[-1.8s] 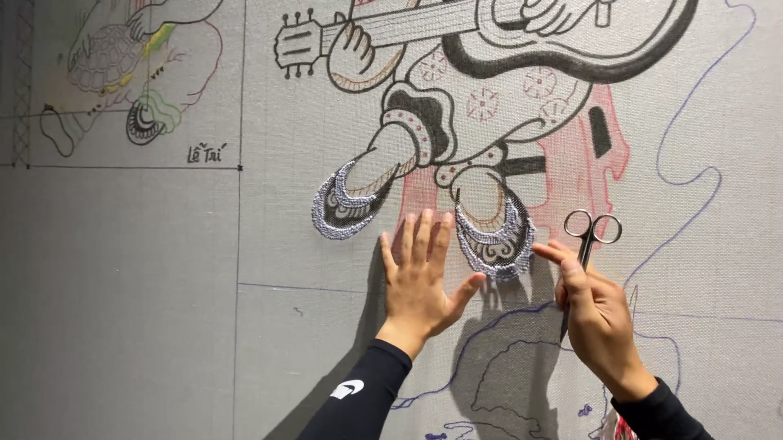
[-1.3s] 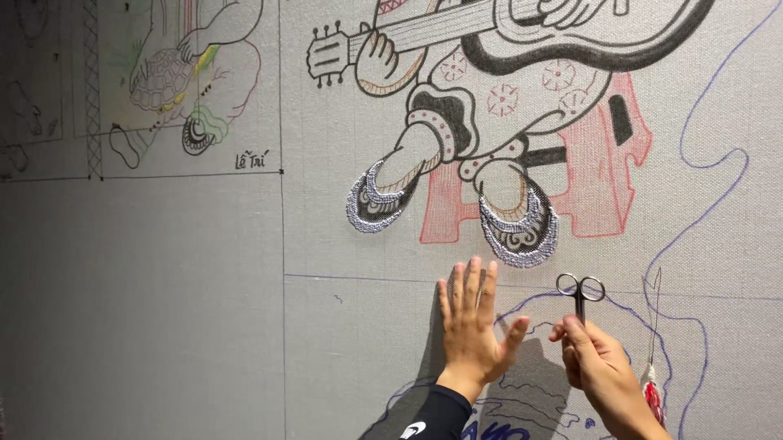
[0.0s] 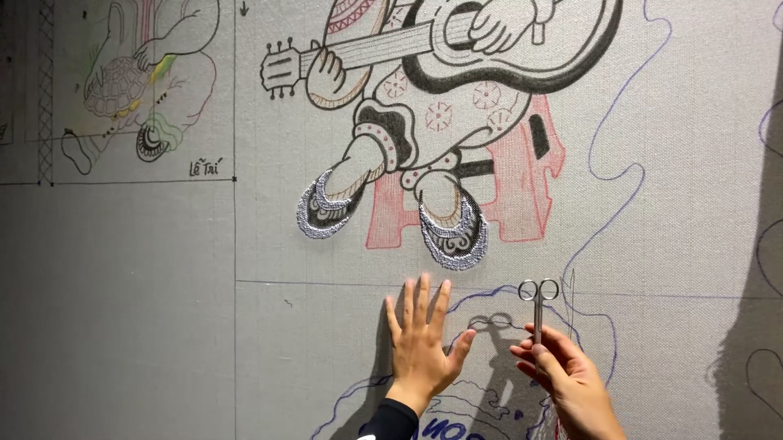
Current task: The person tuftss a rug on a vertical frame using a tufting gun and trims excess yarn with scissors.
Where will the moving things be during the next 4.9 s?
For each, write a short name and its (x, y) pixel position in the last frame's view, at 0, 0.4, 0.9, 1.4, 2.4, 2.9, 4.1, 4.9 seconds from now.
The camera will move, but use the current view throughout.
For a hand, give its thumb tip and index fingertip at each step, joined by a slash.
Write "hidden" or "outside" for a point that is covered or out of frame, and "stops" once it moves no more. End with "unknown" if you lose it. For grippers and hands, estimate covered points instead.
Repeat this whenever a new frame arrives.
left hand: (472, 331)/(444, 284) (475, 335)/(446, 285) (475, 335)/(447, 283) (469, 314)/(446, 268) (449, 269)/(422, 229) (451, 265)/(421, 220) (474, 295)/(453, 248) (471, 284)/(439, 240)

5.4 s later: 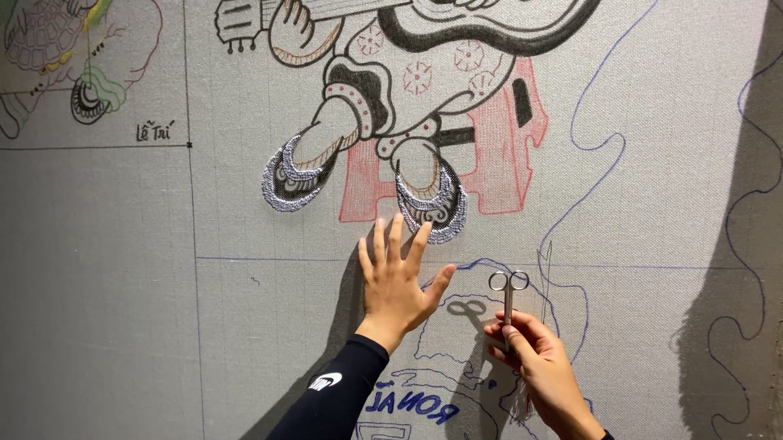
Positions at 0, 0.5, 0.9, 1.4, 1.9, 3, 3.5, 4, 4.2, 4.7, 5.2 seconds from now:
left hand: (451, 269)/(426, 223) (456, 272)/(431, 226) (457, 269)/(430, 225) (453, 265)/(429, 220) (454, 259)/(422, 211) (458, 267)/(432, 222) (454, 263)/(412, 216) (449, 257)/(406, 211) (449, 256)/(409, 209) (455, 268)/(424, 219) (455, 296)/(435, 240)

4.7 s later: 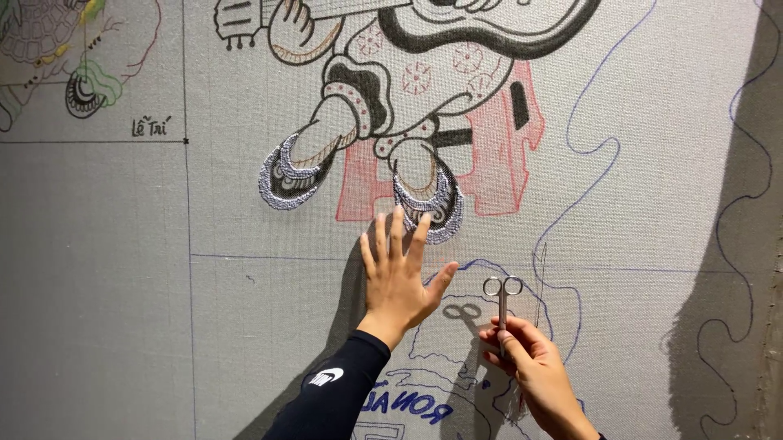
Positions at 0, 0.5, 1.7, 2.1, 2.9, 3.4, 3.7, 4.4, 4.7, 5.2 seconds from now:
small steel scissors: (503, 312) (497, 313) (420, 385) outside outside outside outside outside outside outside
left hand: (454, 266)/(423, 217) (454, 294)/(434, 238) (413, 381)/(414, 367) (404, 424)/(407, 423) outside outside outside outside outside outside
right hand: (506, 332)/(491, 322) (501, 334)/(486, 323) (441, 403)/(427, 385) (473, 430)/(469, 426) outside outside outside outside outside outside

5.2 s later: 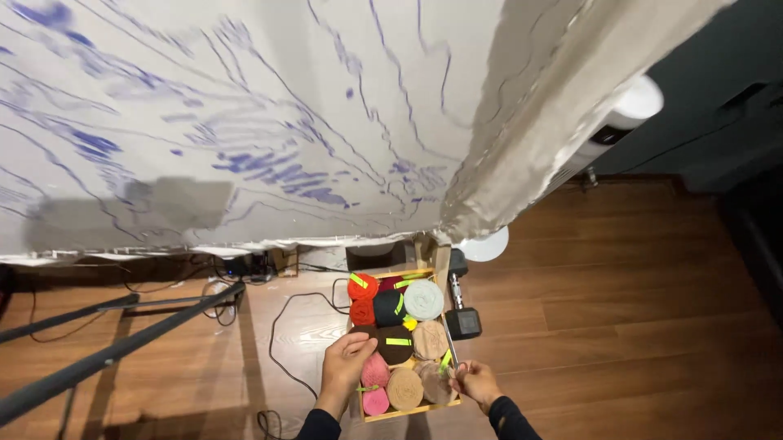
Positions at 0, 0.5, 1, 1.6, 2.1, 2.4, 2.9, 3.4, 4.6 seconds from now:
small steel scissors: (453, 354) (452, 354) (455, 383) (462, 436) stops
black yarn ball: (388, 307) (388, 307) (412, 334) (405, 340) (395, 349) (384, 346) (336, 332) (333, 363) outside
neon green tape label: (399, 304) (399, 304) (427, 325) (428, 304) hidden hidden hidden hidden hidden
left hand: (374, 344)/(370, 337) (389, 348)/(375, 327) (410, 368)/(413, 312) (405, 369)/(401, 317) (373, 341)/(385, 327) (360, 354)/(374, 330) (295, 343)/(343, 331) (289, 375)/(324, 357) (319, 390)/(323, 379)
right hand: (456, 370)/(457, 369) (451, 365)/(460, 364) (426, 331)/(426, 337) (453, 307)/(452, 296) (412, 365)/(407, 315) (400, 373)/(402, 320) (404, 388)/(400, 367) (530, 327)/(524, 326) outside

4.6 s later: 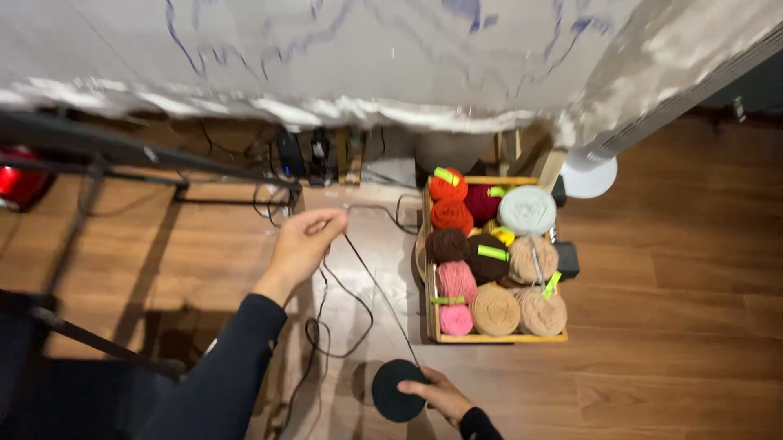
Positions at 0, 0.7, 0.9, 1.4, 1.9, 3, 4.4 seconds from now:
black yarn ball: (399, 390) (406, 341) (386, 362) (386, 362) hidden hidden hidden
left hand: (343, 222)/(347, 218) (401, 298)/(404, 286) (364, 248)/(367, 239) (161, 246)/(184, 226) unknown
right hand: (407, 380)/(412, 367) (399, 349)/(408, 354) (438, 372)/(447, 382) (413, 293)/(430, 308) unknown

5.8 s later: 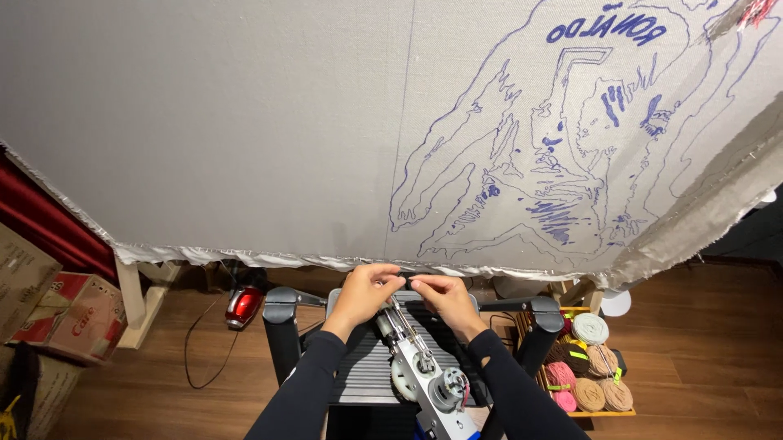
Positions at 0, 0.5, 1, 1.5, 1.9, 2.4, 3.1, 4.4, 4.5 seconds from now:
left hand: (400, 281)/(398, 271) (391, 272)/(391, 269) (388, 276)/(388, 269) (396, 280)/(394, 268) (401, 274)/(397, 272) (390, 275)/(387, 269) (390, 280)/(389, 272) (383, 271)/(380, 267) (384, 273)/(379, 263)
right hand: (417, 286)/(411, 282) (413, 289)/(410, 285) (407, 284)/(404, 281) (412, 280)/(409, 277) (408, 282)/(404, 277) (407, 284)/(407, 282) (400, 283)/(393, 279) (391, 277)/(389, 272) (395, 266)/(391, 264)

